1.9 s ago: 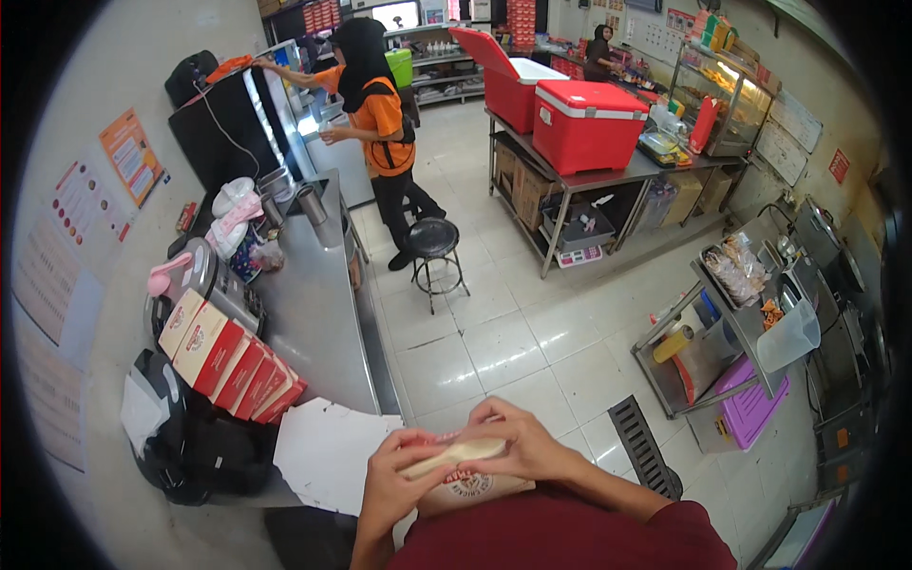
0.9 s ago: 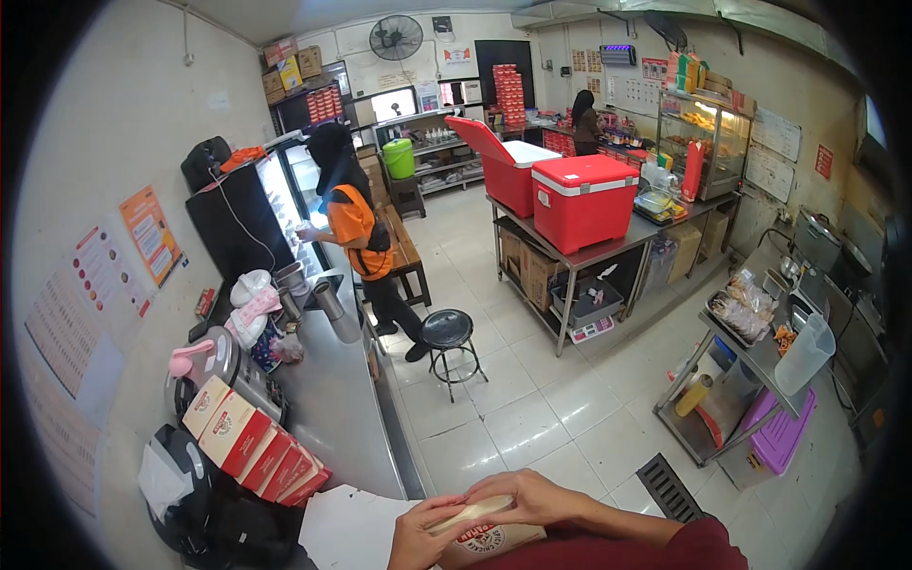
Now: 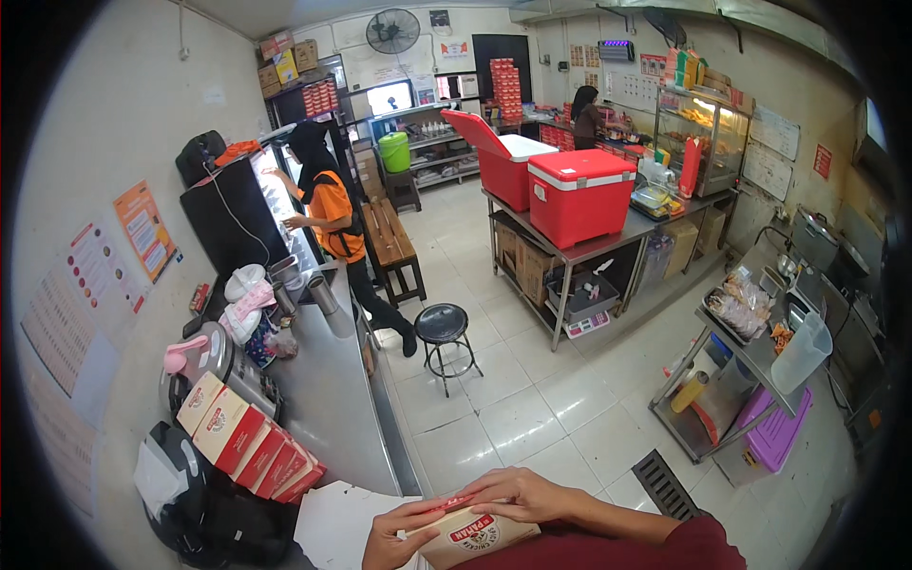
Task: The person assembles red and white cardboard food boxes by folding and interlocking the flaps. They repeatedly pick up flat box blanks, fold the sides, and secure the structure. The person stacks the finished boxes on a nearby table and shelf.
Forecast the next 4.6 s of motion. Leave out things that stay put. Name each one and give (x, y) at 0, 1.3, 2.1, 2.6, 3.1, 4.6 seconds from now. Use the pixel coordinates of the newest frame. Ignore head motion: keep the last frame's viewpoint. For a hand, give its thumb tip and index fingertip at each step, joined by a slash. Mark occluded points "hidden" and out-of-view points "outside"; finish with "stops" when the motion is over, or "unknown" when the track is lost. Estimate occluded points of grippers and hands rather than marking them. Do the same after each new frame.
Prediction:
red and cream cardboard food box: (470, 532) (470, 502) (467, 489) (369, 492) (180, 396) (188, 400)
left hand: (443, 529)/(447, 512) (438, 508)/(421, 505) (425, 472)/(423, 470) (325, 509)/(333, 501) outside outside
right hand: (477, 511)/(463, 502) (481, 485)/(495, 475) (482, 451)/(478, 441) (416, 500)/(373, 491) (203, 403)/(174, 392) (397, 553)/(399, 547)

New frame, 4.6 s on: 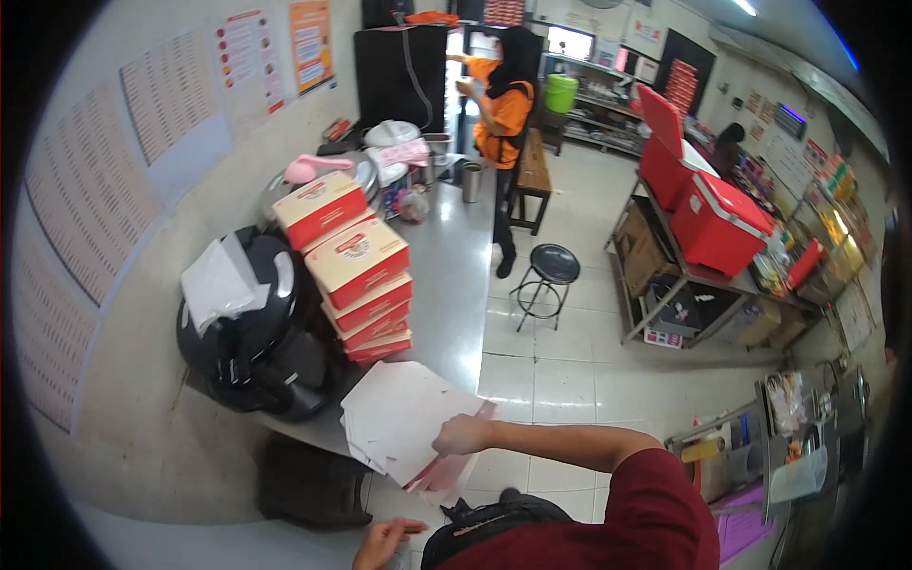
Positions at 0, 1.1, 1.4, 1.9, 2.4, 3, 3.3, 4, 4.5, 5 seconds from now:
red and cream cardboard food box: (425, 425) (515, 423) (605, 452) (598, 531) (614, 548) (592, 568) (589, 566) (651, 549) outside (646, 569)
stack of flat white box blanks: (388, 425) (426, 417) (448, 416) (433, 429) (440, 441) stops
left hand: (404, 522)/(415, 521) (476, 470)/(455, 450) (482, 458)/(454, 440) (488, 460)/(484, 450) outside/(601, 541) outside/(581, 553) (572, 559)/(587, 540) outside/(591, 559) outside outside
right hand: (445, 456)/(448, 450) (520, 457)/(524, 461) (600, 487)/(606, 493) (584, 537)/(592, 540) outside/(585, 555) outside/(581, 569) outside/(608, 563) outside outside outside

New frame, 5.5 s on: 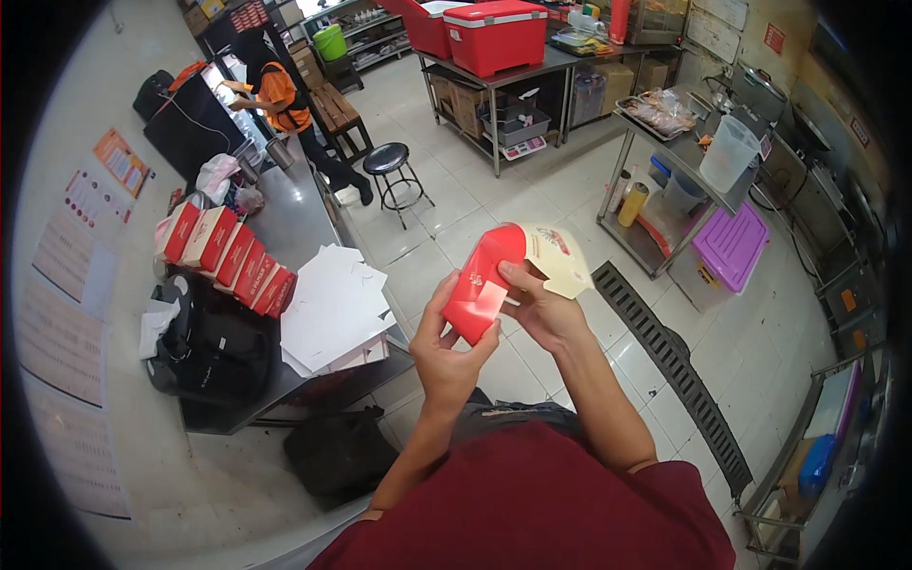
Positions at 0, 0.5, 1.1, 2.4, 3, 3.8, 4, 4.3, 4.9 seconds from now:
red and cream cardboard food box: (502, 275) (463, 311) (494, 253) (470, 285) (480, 291) (479, 252) (494, 267) (483, 280) (482, 309)
left hand: (498, 323)/(456, 277) (396, 297)/(442, 277) (487, 321)/(480, 284) (426, 309)/(433, 285) (425, 306)/(439, 295) (462, 314)/(457, 272) (472, 324)/(462, 274) (477, 325)/(452, 273) (462, 321)/(433, 284)
right hand: (506, 262)/(511, 253) (468, 352)/(474, 283) (487, 287)/(484, 280) (457, 314)/(460, 301) (452, 324)/(460, 315) (538, 270)/(531, 263) (527, 273)/(535, 253) (500, 267)/(512, 269) (492, 348)/(484, 312)

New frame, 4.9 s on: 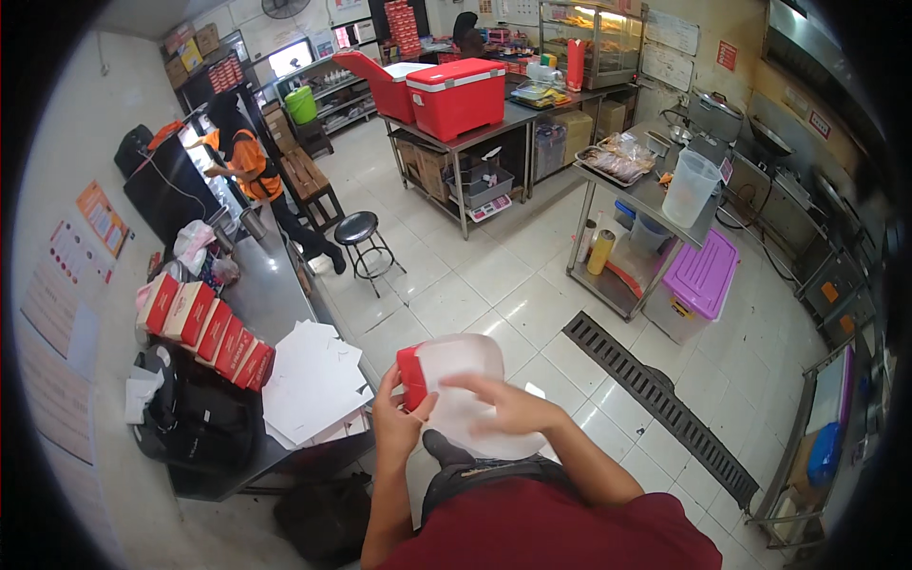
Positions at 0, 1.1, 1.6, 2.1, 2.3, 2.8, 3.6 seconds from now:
red and cream cardboard food box: (453, 385) (481, 409) (472, 398) (479, 409) (480, 415) (482, 429) (484, 444)
left hand: (436, 396)/(405, 363) (463, 406)/(467, 398) (433, 389)/(446, 386) (439, 407)/(444, 389) (438, 412)/(442, 398) (444, 431)/(430, 433) (445, 438)/(438, 458)
right hand: (464, 422)/(455, 388) (498, 401)/(518, 360) (502, 397)/(496, 388) (504, 403)/(500, 402) (505, 401)/(498, 399) (500, 413)/(523, 399) (504, 411)/(525, 423)

